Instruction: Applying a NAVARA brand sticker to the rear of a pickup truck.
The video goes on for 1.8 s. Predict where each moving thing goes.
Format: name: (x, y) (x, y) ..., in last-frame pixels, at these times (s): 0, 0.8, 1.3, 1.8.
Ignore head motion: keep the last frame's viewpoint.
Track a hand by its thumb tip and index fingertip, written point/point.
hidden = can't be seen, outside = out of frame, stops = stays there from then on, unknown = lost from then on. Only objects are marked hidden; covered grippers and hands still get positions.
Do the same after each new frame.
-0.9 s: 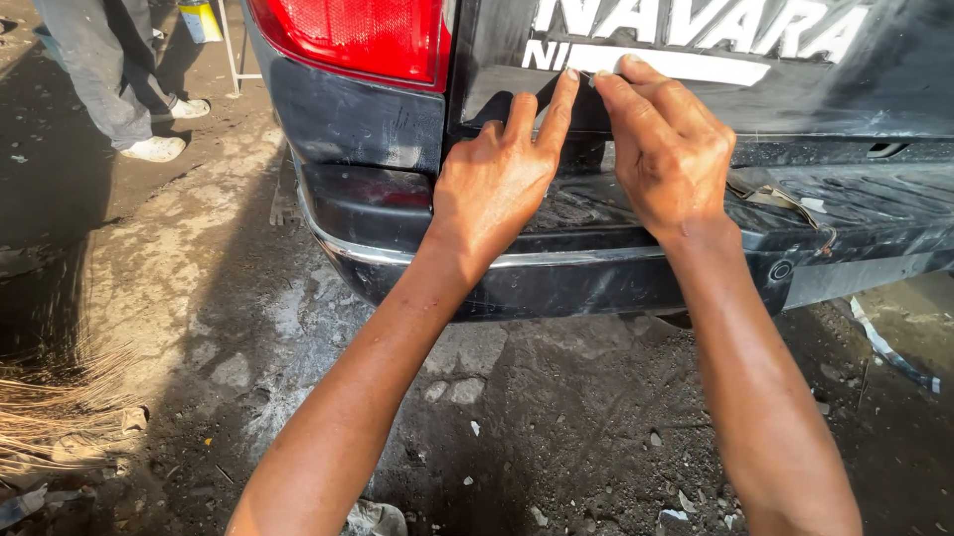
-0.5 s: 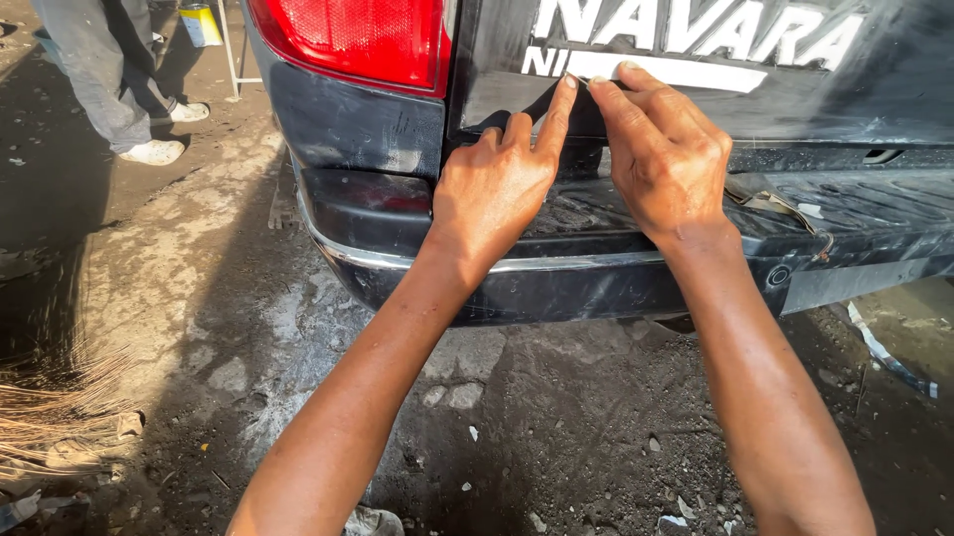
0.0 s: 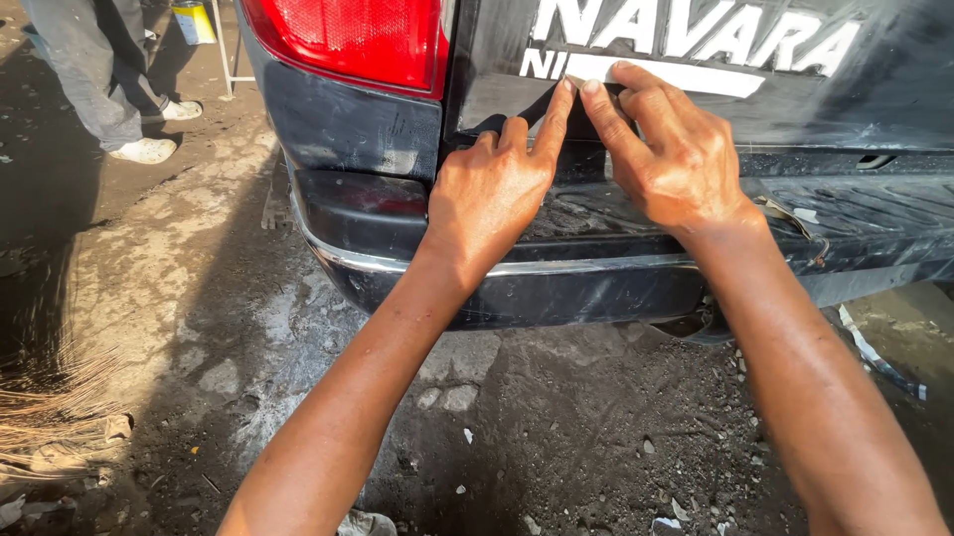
right hand: (625, 126)/(588, 81) (635, 121)/(603, 78) (643, 117)/(596, 73) (629, 100)/(592, 73)

